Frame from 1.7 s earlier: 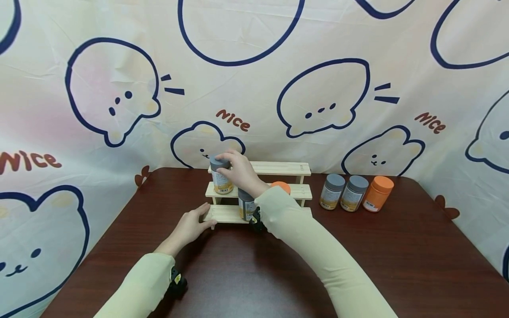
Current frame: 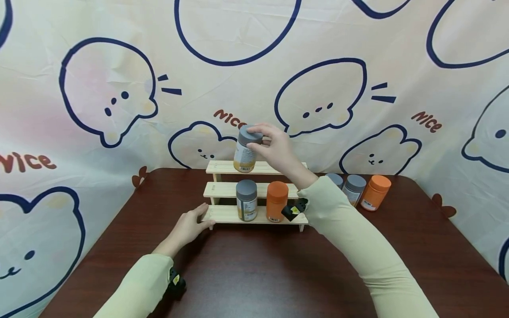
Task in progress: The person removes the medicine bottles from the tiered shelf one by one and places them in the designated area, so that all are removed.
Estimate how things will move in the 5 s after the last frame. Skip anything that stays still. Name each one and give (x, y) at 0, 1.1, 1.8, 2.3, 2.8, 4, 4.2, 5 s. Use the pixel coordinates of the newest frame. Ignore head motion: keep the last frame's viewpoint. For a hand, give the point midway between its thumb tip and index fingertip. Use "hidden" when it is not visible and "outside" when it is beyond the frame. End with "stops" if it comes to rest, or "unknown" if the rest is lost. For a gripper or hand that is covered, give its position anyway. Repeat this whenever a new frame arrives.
gray-capped medicine bottle: (247, 149) (315, 155) (336, 177) (339, 198) (339, 207) stops
right hand: (242, 138) (315, 145) (336, 167) (338, 189) (336, 198) (335, 199) (335, 199) (313, 181)

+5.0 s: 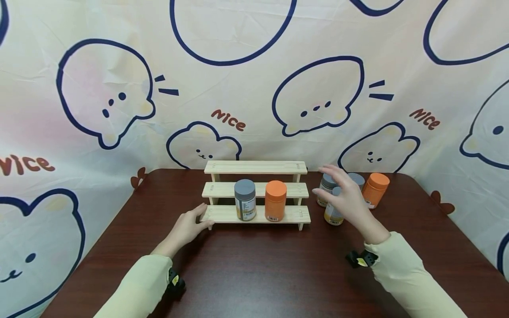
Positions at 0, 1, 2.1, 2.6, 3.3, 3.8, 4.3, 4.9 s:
orange medicine bottle: (275, 201) (275, 201) (275, 201) (277, 201) (290, 195) (316, 179) (348, 169) (373, 176)
right hand: (311, 180) (272, 194) (268, 195) (271, 195) (286, 187) (314, 170) (349, 160) (374, 164)

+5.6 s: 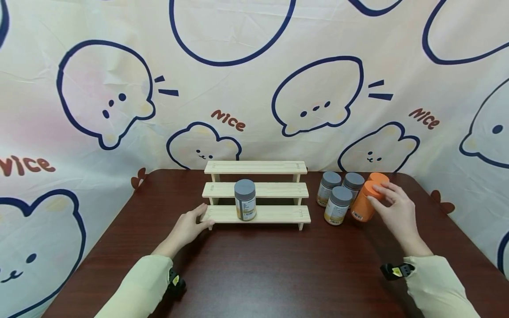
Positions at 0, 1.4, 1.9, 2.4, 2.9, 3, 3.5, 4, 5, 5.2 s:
right hand: (366, 191) (359, 201) (358, 189) (324, 175) (283, 176) (276, 177) (248, 187) (237, 194) stops

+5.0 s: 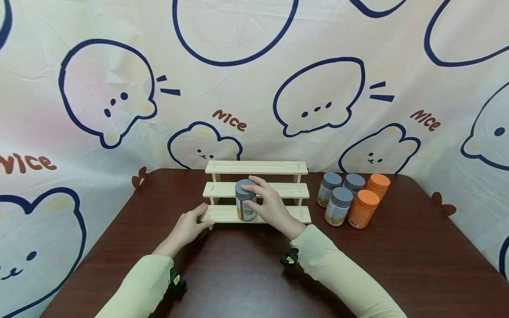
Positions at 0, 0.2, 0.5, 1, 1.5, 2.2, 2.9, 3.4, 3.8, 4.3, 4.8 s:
gray-capped medicine bottle: (246, 200) (246, 200) (246, 200) (249, 201) (264, 197) (310, 178) (374, 171) (407, 185) (400, 200) (388, 209) hidden
right hand: (237, 195) (237, 195) (237, 195) (240, 195) (256, 190) (309, 168) (376, 160) (410, 172) (401, 189) (387, 198) unknown

